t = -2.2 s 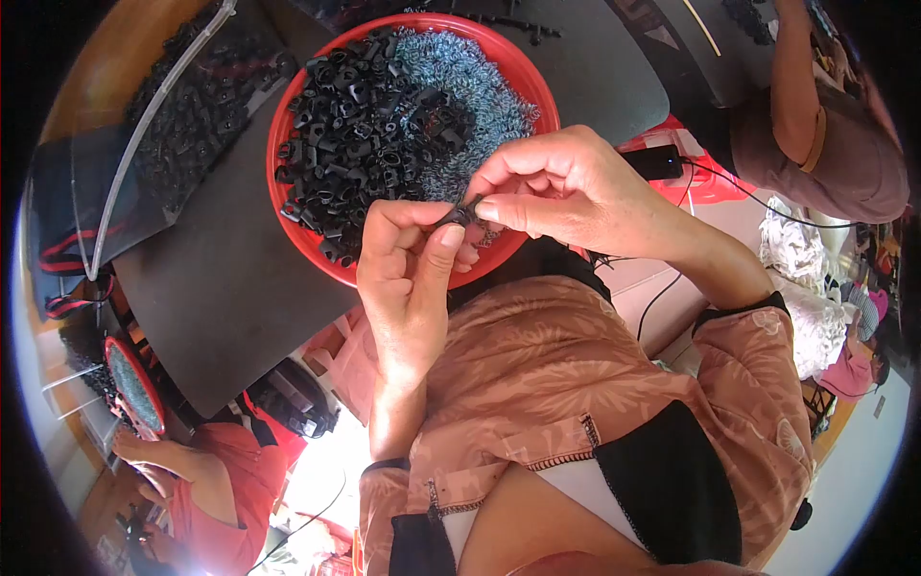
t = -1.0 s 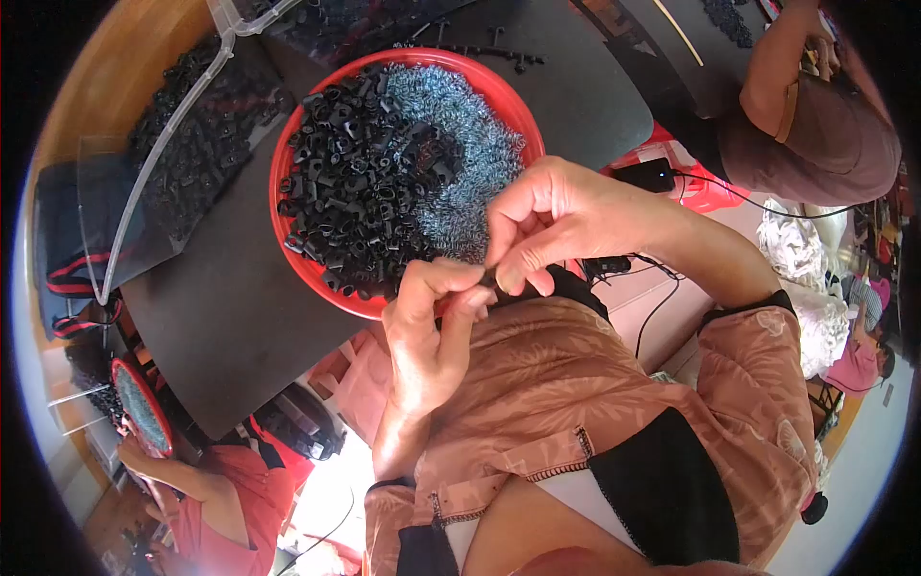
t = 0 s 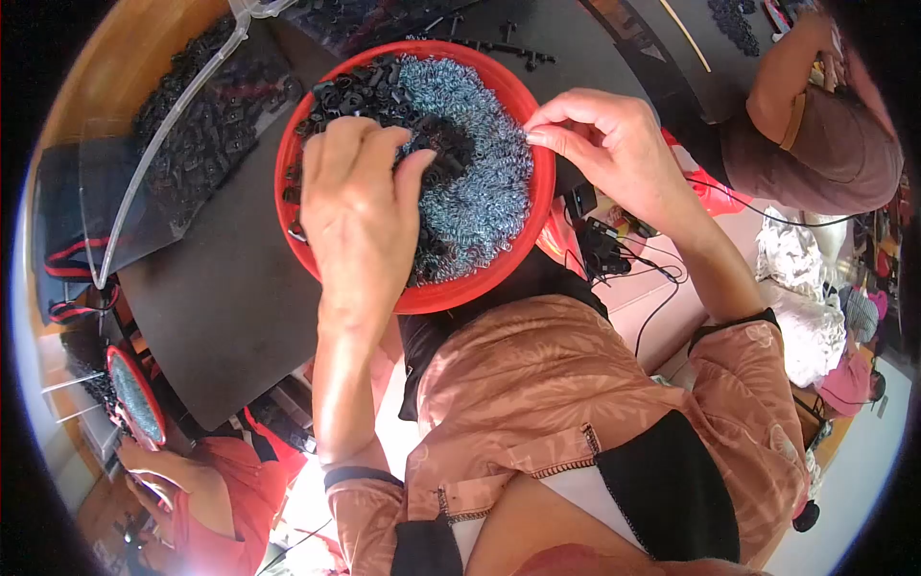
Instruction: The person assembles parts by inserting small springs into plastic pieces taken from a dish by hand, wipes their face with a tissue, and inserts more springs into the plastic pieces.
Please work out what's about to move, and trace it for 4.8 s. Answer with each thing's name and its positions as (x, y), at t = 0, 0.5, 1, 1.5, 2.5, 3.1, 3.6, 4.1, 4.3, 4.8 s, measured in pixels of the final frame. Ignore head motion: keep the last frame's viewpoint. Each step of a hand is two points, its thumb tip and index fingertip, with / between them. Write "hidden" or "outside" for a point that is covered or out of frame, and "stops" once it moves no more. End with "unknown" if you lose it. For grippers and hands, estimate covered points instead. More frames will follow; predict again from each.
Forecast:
black plastic housing: hidden (403, 150) (411, 180) (431, 177) (427, 188) (419, 211) (440, 231) (446, 255) (451, 253) (415, 224)
small metal spring: hidden hidden hidden (436, 168) (476, 149) (440, 209) (450, 231) (458, 258) (463, 256) (426, 224)
small black plastic insert: hidden hidden hidden hidden hidden hidden hidden hidden (383, 155) (415, 167)
left hand: (414, 156)/(404, 139) (398, 157)/(388, 136) (408, 188)/(406, 162) (429, 182)/(422, 158) (428, 188)/(432, 165) (411, 214)/(405, 197) (438, 232)/(430, 224) (439, 256)/(432, 241) (444, 251)/(435, 241) (410, 226)/(404, 215)
right hand: (537, 142)/(538, 126) (509, 132)/(511, 121) (490, 127)/(487, 112) (459, 168)/(447, 154) (496, 157)/(490, 135) (465, 216)/(466, 203) (460, 248)/(476, 231) (404, 153)/(398, 142) (396, 155)/(393, 142) (441, 181)/(433, 171)

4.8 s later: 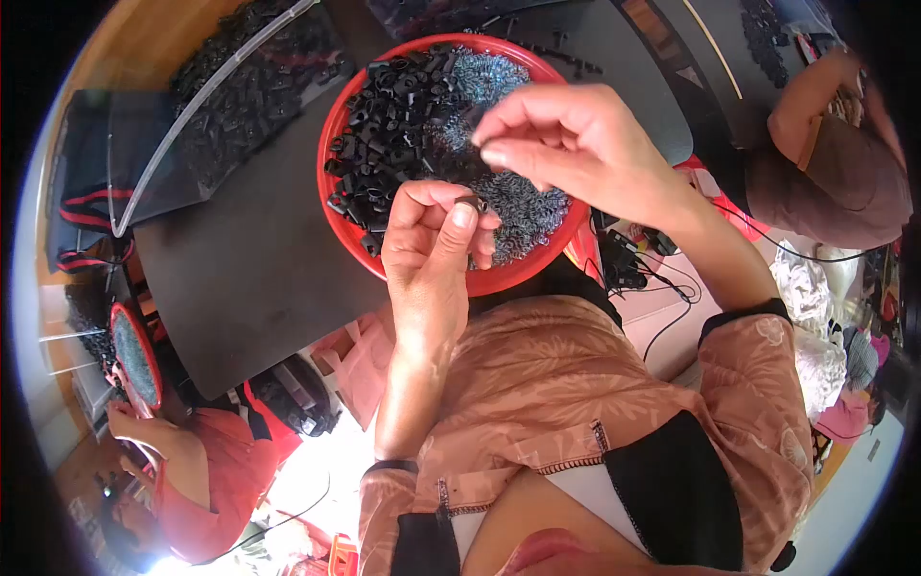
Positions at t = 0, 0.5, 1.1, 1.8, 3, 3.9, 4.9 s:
black plastic housing: (469, 204) (490, 209) (496, 211) (509, 219) hidden hidden hidden
small black plastic insert: (476, 150) (503, 201) (516, 204) (521, 214) hidden hidden hidden
left hand: (465, 205)/(458, 194) (488, 215)/(474, 205) (495, 217)/(479, 206) (504, 225)/(492, 216) (101, 134)/(89, 126) (308, 139)/(304, 160) (419, 48)/(416, 37)
right hand: (501, 166)/(492, 157) (521, 207)/(500, 193) (534, 217)/(532, 208) (528, 227)/(538, 227) (587, 75)/(585, 85) (591, 61)/(583, 77) (585, 84)/(580, 84)

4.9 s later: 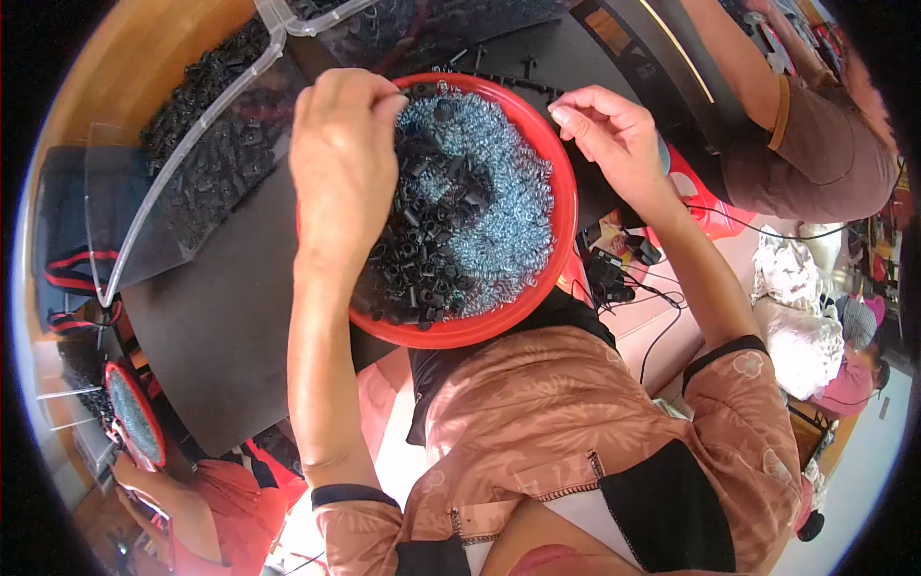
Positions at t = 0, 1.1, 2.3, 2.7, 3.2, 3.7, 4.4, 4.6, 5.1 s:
small metal spring: hidden hidden (363, 103) (376, 105) (381, 103) (386, 68) (395, 113) (375, 109) (321, 104)
black plastic housing: hidden hidden hidden hidden hidden hidden (386, 121) (385, 129) (316, 105)
left hand: (387, 97)/(383, 85) (346, 111)/(345, 107) (364, 111)/(357, 102) (363, 113)/(362, 105) (370, 112)/(368, 99) (378, 121)/(380, 102) (386, 129)/(382, 111) (386, 134)/(386, 111) (304, 108)/(317, 94)
right hand: (559, 115)/(554, 115) (461, 87)/(468, 76) (383, 107)/(372, 94) (389, 99)/(388, 113) (390, 98)/(391, 114) (401, 68)/(392, 67) (404, 116)/(407, 114) (401, 119)/(409, 123) (437, 96)/(433, 84)

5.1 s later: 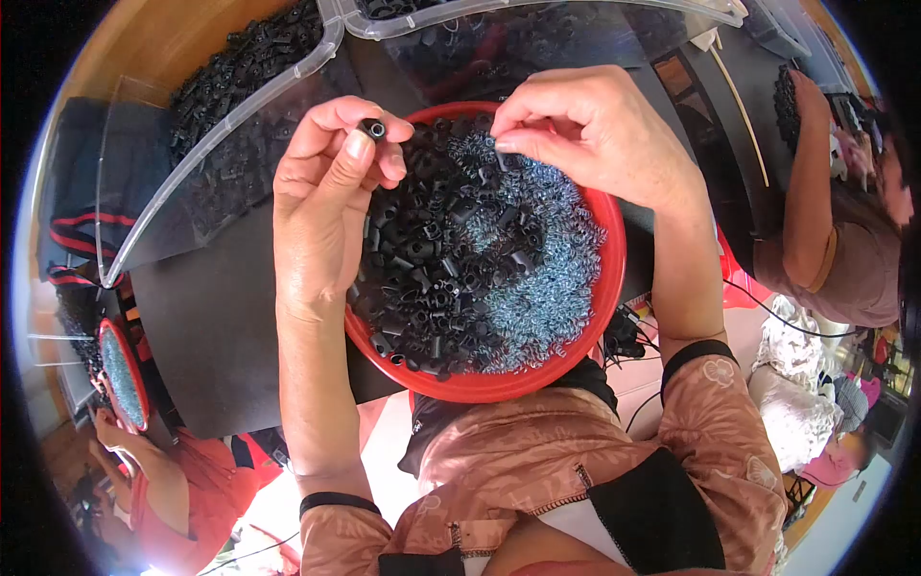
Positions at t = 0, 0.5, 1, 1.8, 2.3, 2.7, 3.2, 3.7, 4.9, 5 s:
small metal spring: (377, 130) (380, 129) (406, 138) hidden hidden hidden hidden hidden hidden hidden
black plastic housing: (371, 130) (376, 129) (394, 137) (430, 145) (432, 150) (436, 157) (436, 154) (447, 165) hidden hidden
small black plastic insert: hidden hidden (464, 163) (449, 136) (451, 142) (458, 148) (457, 154) (456, 158) hidden hidden
left hand: (355, 131)/(373, 115) (354, 126)/(381, 98) (397, 144)/(408, 108) (426, 147)/(424, 134) (429, 153)/(428, 142) (434, 159)/(432, 150) (435, 161)/(431, 148) (436, 171)/(432, 168) (323, 111)/(316, 78) (394, 131)/(393, 112)
right hand: (509, 143)/(508, 128) (486, 201)/(485, 177) (470, 178)/(477, 167) (466, 150)/(433, 109) (465, 158)/(432, 97) (472, 163)/(440, 136) (471, 161)/(460, 159) (458, 163)/(468, 177) (523, 161)/(517, 135) (519, 165)/(514, 137)

